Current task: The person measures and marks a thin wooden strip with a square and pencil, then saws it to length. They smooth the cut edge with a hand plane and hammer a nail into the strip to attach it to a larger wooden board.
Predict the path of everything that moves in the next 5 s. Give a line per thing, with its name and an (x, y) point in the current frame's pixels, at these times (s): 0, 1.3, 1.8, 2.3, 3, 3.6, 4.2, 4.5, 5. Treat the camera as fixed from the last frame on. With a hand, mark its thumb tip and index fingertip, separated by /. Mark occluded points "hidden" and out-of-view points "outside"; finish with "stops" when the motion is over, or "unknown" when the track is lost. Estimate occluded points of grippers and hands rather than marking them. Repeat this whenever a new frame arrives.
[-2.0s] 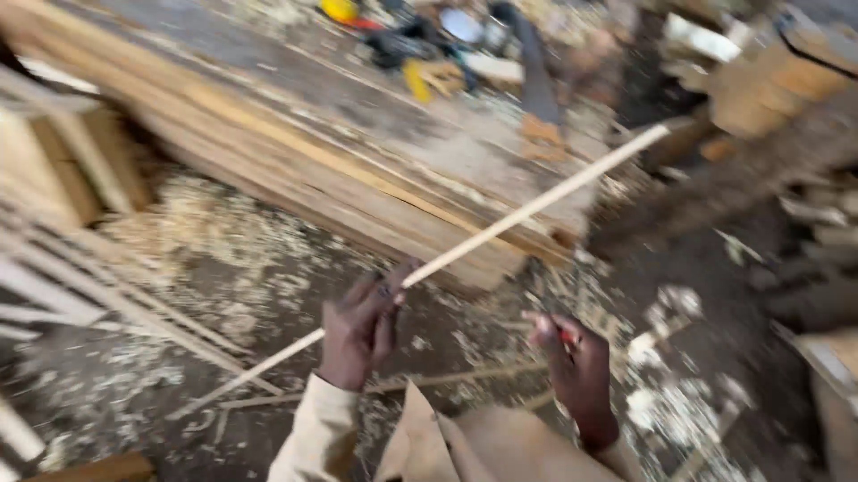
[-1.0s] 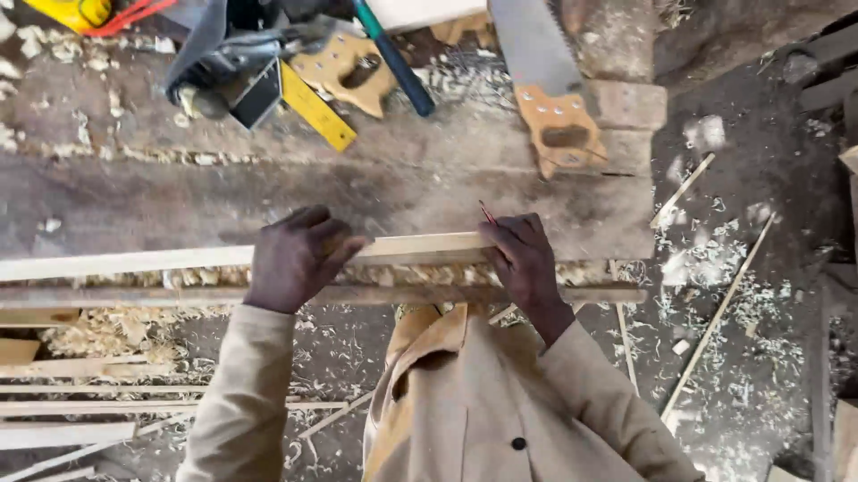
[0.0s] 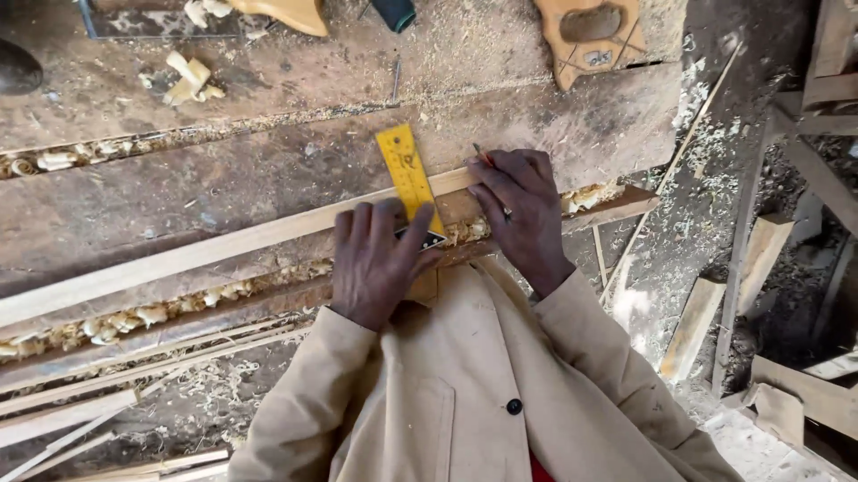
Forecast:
thin wooden strip: (235, 244) (257, 240) (247, 233) (249, 235) (254, 231) (253, 234) (56, 291) (56, 291) (166, 261)
red pencil: (484, 158) hidden (465, 165) (466, 166) (426, 193) (471, 216) (463, 199) (433, 202) outside
yellow try square: (409, 181) (430, 172) (385, 188) (377, 192) (370, 186) (368, 191) (85, 217) outside outside
hand saw with orange wooden handle: (590, 33) (590, 33) (590, 33) (590, 33) (590, 33) (590, 33) (590, 33) (590, 33) outside
left hand: (444, 240)/(427, 206) (449, 230)/(433, 203) (427, 239)/(402, 218) (429, 218)/(404, 208) (429, 210)/(402, 203) (429, 215)/(398, 212) (191, 227)/(133, 234) outside (341, 238)/(318, 242)
right hand: (471, 184)/(471, 165) (471, 224)/(463, 217) (466, 210)/(455, 191) (469, 207)/(456, 194) (453, 208)/(429, 192) (501, 237)/(476, 226) (490, 243)/(480, 236) (454, 251)/(446, 257) (535, 14)/outside

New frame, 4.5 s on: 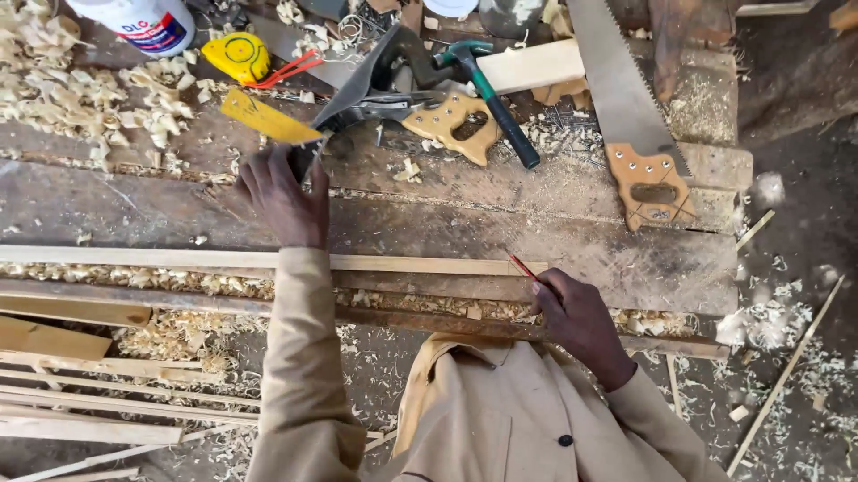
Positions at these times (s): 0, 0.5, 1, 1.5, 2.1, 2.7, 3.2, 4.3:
thin wooden strip: (268, 260) (340, 265) (361, 269) (374, 275) (411, 280) (493, 279) hidden (399, 280)
red pencil: (524, 269) (554, 129) (554, 129) hidden hidden hidden hidden hidden
yellow try square: (279, 123) (294, 141) (294, 141) hidden hidden hidden hidden hidden
hand saw with orange wooden handle: (633, 127) (639, 131) (654, 178) (600, 299) (681, 410) (674, 432) (671, 430) (676, 423)
left hand: (321, 160)/(289, 148) (465, 258)/(450, 257) (487, 285)/(466, 271) (504, 293)/(472, 277) (541, 291)/(466, 278) (557, 300)/(494, 275) unknown
right hand: (536, 284)/(529, 293) (605, 155)/(608, 143) (649, 226)/(659, 231) (660, 405)/(677, 410) (739, 470)/(728, 442) outside/(732, 468) (720, 467)/(708, 441) (710, 445)/(699, 422)

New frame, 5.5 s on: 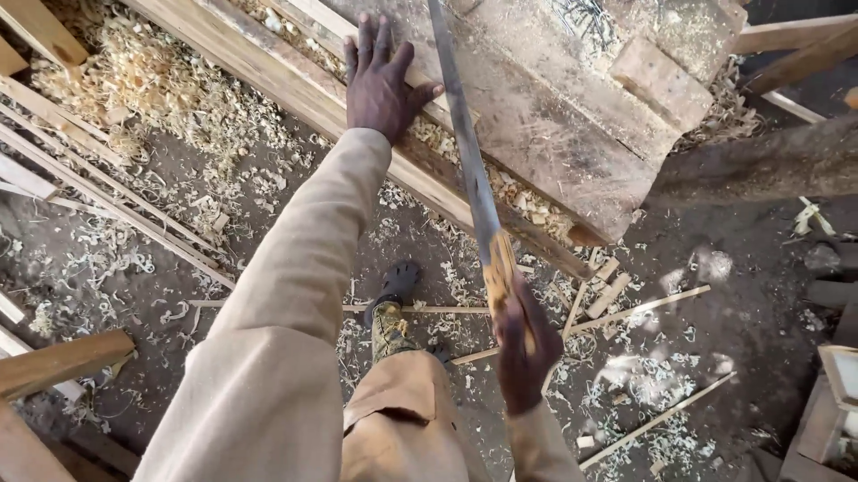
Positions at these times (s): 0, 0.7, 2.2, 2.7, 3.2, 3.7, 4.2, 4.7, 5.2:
thin wooden strip: (328, 19) (329, 5) (353, 38) (346, 39) (343, 29) (343, 33) (346, 24) (350, 9) (351, 25)
hand saw with orange wooden handle: (473, 167) (472, 160) (455, 162) (459, 184) (451, 125) (456, 108) (480, 117) (488, 119) (487, 154)
left hand: (446, 82)/(407, 63) (437, 85)/(410, 40) (437, 86)/(411, 42) (437, 84)/(410, 45) (415, 75)/(404, 45) (414, 74)/(409, 50) (422, 75)/(408, 54) (424, 84)/(415, 56) (425, 86)/(415, 58)
right hand: (514, 307)/(515, 285) (511, 293)/(516, 269) (497, 277)/(496, 258) (499, 303)/(500, 284) (489, 243)/(494, 220) (498, 224)/(501, 196) (513, 225)/(514, 202) (529, 245)/(530, 221) (529, 276)/(532, 254)

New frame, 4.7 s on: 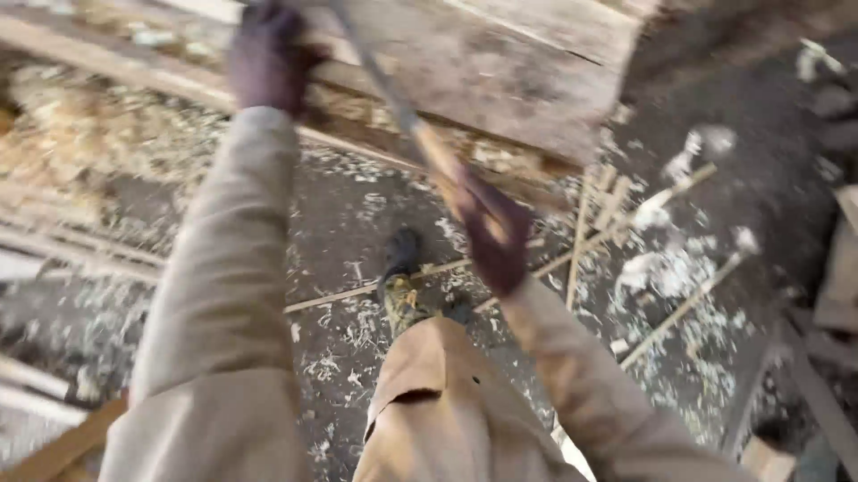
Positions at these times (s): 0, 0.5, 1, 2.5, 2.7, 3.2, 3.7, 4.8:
thin wooden strip: (214, 8) (221, 28) (222, 32) outside (187, 8) outside outside outside
hand saw with orange wooden handle: (389, 94) (407, 130) (432, 173) (382, 103) (435, 192) (405, 114) (431, 159) outside
left hand: (330, 63)/(307, 36) (331, 66)/(306, 40) (331, 67)/(304, 50) (322, 58)/(300, 33) (332, 60)/(300, 40) (295, 49)/(283, 27) (290, 41)/(278, 34) outside
right hand: (476, 216)/(473, 188) (486, 247)/(483, 223) (509, 300)/(506, 274) (450, 245)/(448, 217) (501, 326)/(499, 307) (489, 261)/(486, 234) (514, 304)/(512, 276) outside

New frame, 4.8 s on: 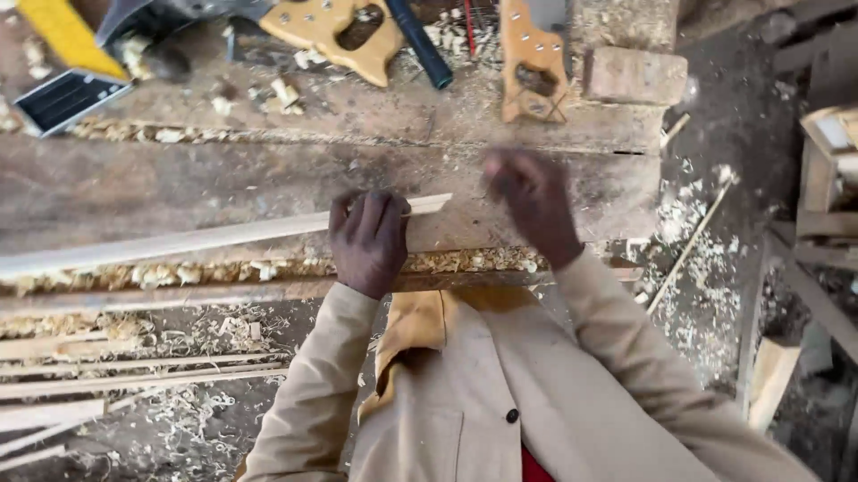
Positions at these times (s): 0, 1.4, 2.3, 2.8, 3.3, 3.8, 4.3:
thin wooden strip: (221, 236) (272, 285) (269, 316) (354, 417) (414, 399) (419, 400) (424, 386)
metal hand plane: (168, 19) (168, 19) hidden hidden (441, 330) (438, 382) (454, 349)
left hand: (411, 201)/(407, 206) (267, 298)/(298, 296) (266, 329)/(289, 326) (381, 319)/(397, 316) (430, 326)/(443, 314) (431, 333)/(447, 322) (438, 322)/(447, 309)
right hand: (492, 150)/(489, 145) (367, 85)/(359, 71) outside unknown

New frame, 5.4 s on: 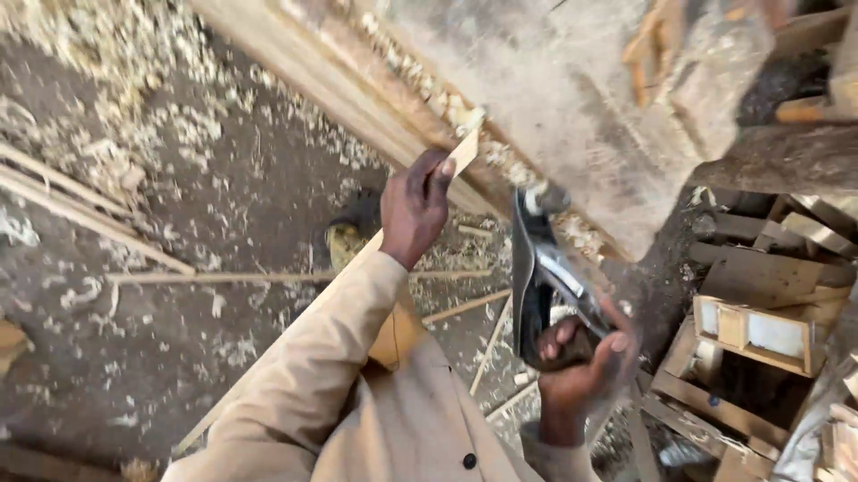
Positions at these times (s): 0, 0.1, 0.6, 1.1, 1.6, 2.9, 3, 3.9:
thin wooden strip: (328, 292) (291, 324) outside outside outside outside stops
hand saw with orange wooden handle: (660, 33) (660, 33) (660, 33) (660, 33) (660, 33) outside outside outside
metal hand plane: (552, 281) (572, 324) (622, 414) outside outside outside stops
left hand: (451, 166)/(456, 163) (467, 176)/(465, 163) (567, 176)/(577, 161) (542, 116)/(542, 122) (479, 79)/(499, 64) outside outside outside
right hand: (618, 342)/(587, 313) (636, 380)/(620, 343) (686, 475)/(664, 430) outside outside (693, 18)/(704, 18) (719, 20)/(724, 24) outside

